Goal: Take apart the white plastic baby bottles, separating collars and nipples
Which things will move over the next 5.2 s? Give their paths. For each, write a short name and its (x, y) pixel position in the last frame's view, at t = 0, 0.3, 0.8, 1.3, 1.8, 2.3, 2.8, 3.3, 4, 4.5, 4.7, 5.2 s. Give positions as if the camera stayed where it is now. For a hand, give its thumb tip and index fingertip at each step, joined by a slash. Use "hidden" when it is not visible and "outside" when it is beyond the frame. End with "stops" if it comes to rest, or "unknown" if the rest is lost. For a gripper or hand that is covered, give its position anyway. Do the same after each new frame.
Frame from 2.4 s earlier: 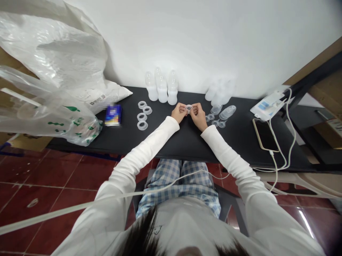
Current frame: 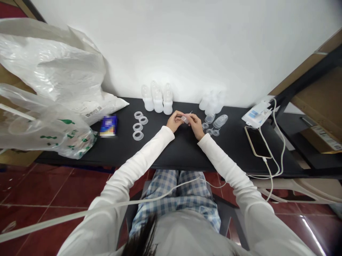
translucent screw collar: (185, 119) (200, 113) (208, 111) (192, 112) (186, 114) (183, 121) (182, 118) (185, 119) (184, 118) stops
clear silicone nipple: (186, 117) (205, 114) (213, 114) (197, 113) (191, 114) (187, 121) (187, 119) stops
white plastic baby bottle: (204, 103) (204, 103) (206, 101) (180, 117) (172, 115) (171, 117) (171, 119) (173, 119) (171, 118) stops
left hand: (187, 120)/(183, 116) (188, 117)/(188, 112) (208, 109)/(203, 103) (182, 125)/(179, 116) (174, 119)/(167, 109) unknown
right hand: (188, 115)/(186, 116) (203, 108)/(205, 113) (212, 109)/(213, 111) (195, 112)/(195, 109) (188, 117)/(189, 114) (188, 121)/(184, 126) (185, 121)/(183, 117) (189, 118)/(187, 122) (183, 124)/(185, 117) (185, 123)/(184, 118) (187, 122)/(185, 118) (183, 125)/(184, 115)

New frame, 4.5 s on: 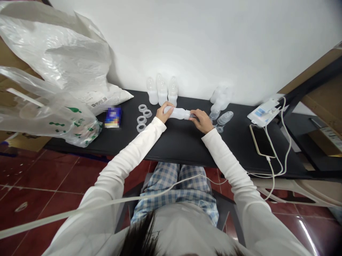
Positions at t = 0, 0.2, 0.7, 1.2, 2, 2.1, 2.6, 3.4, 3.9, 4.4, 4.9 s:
translucent screw collar: (188, 114) (189, 114) (187, 113) (191, 116) (187, 108) (187, 108) (186, 108) (188, 115) (193, 115) (182, 103) (159, 95)
clear silicone nipple: (192, 116) (194, 115) (192, 113) (195, 116) (193, 108) (192, 108) (191, 108) (193, 116) (189, 108) (184, 98) (159, 88)
white plastic baby bottle: (175, 112) (177, 113) (174, 112) (178, 115) (175, 109) (174, 108) (174, 109) (177, 115) (181, 114) (177, 109) (159, 103)
clear dome bottle cap: (215, 112) (215, 112) (215, 112) (215, 112) (218, 109) (219, 109) (221, 106) (195, 116) (197, 115) (184, 98) (159, 86)
left hand: (174, 107)/(174, 108) (175, 108)/(174, 108) (175, 107)/(173, 107) (179, 115)/(176, 110) (174, 109)/(171, 104) (173, 107)/(170, 104) (171, 104)/(170, 105) (175, 104)/(173, 112) (184, 116)/(180, 110) (180, 115)/(173, 108) (164, 107)/(156, 102)
right hand: (189, 118)/(188, 114) (191, 117)/(189, 113) (187, 120)/(188, 110) (189, 119)/(189, 113) (212, 105)/(212, 103) (216, 106)/(217, 105) (218, 101)/(218, 99) (189, 115)/(189, 113) (201, 109)/(195, 115) (199, 107)/(197, 109) (200, 113)/(202, 119)

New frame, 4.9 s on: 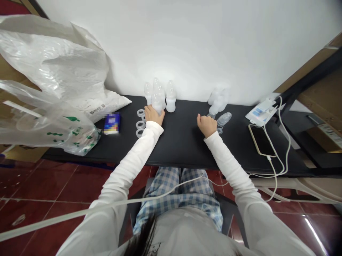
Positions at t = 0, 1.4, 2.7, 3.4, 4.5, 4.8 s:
translucent screw collar: hidden (179, 119) (186, 118) stops
clear silicone nipple: hidden (194, 114) (188, 117) stops
left hand: (162, 110)/(154, 106) (180, 122)/(179, 116) (189, 116)/(186, 115) (188, 118)/(185, 117) stops
right hand: (199, 115)/(201, 121) (197, 113)/(191, 110) (188, 116)/(190, 112) (185, 117)/(187, 117) stops

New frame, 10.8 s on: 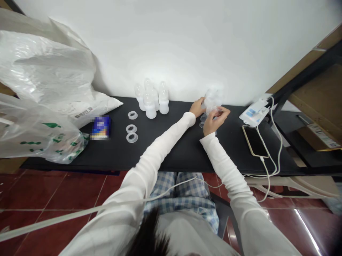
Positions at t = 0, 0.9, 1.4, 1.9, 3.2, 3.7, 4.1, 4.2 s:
translucent screw collar: (210, 114) (184, 116) (180, 118) (181, 119) (181, 120) (185, 121) stops
clear silicone nipple: (215, 115) (189, 116) (184, 118) (185, 119) (186, 120) (188, 122) (189, 121) (190, 120)
white plastic baby bottle: (209, 104) (171, 118) (168, 121) (168, 121) (169, 121) (174, 121) stops
left hand: (210, 108)/(207, 103) (174, 122)/(169, 109) (166, 109)/(167, 116) (166, 110)/(168, 117) (168, 112)/(170, 117) (176, 126)/(178, 116) (175, 123)/(178, 118) (175, 122)/(178, 119)
right hand: (216, 109)/(216, 107) (186, 117)/(187, 113) (185, 120)/(182, 122) (183, 119)/(182, 116) (179, 126)/(180, 116) (184, 121)/(182, 119) (185, 119)/(182, 117) (191, 114)/(185, 115)

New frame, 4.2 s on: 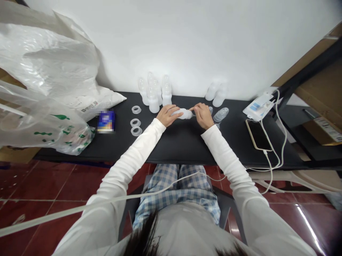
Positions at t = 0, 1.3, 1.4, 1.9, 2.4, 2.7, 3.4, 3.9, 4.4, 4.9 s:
translucent screw collar: (189, 114) (188, 115) (188, 115) (188, 117) (189, 113) (168, 99) (167, 97) (164, 97) stops
clear silicone nipple: (193, 114) (192, 114) (192, 114) (192, 117) (194, 111) (168, 92) (166, 90) (163, 90) stops
white plastic baby bottle: (179, 113) (177, 117) (176, 117) (177, 119) (179, 116) (170, 107) (167, 104) stops
clear dome bottle cap: (210, 110) (194, 114) (193, 114) (193, 117) (195, 111) (168, 90) (166, 87) (163, 88) stops
translucent screw collar: (136, 110) (136, 110) (136, 110) (136, 110) (136, 110) (136, 110) (136, 110) (136, 110) (140, 114) (174, 112)
clear silicone nipple: hidden hidden hidden hidden hidden hidden hidden (202, 115) (191, 114) (190, 114)
left hand: (178, 116)/(181, 113) (179, 110)/(176, 115) (177, 106)/(176, 114) (179, 113)/(176, 117) (184, 121)/(179, 111) (176, 110)/(166, 106) (171, 109)/(167, 107) (164, 115)/(165, 111) (143, 114)/(140, 108) (176, 115)/(173, 114)
right hand: (195, 108)/(188, 109) (195, 107)/(194, 110) (194, 108)/(193, 111) (195, 110)/(192, 111) (200, 107)/(197, 107) (199, 108)/(201, 114) (201, 114)/(202, 114) (206, 113)/(200, 112) (192, 113)/(188, 112) (192, 113)/(188, 111)

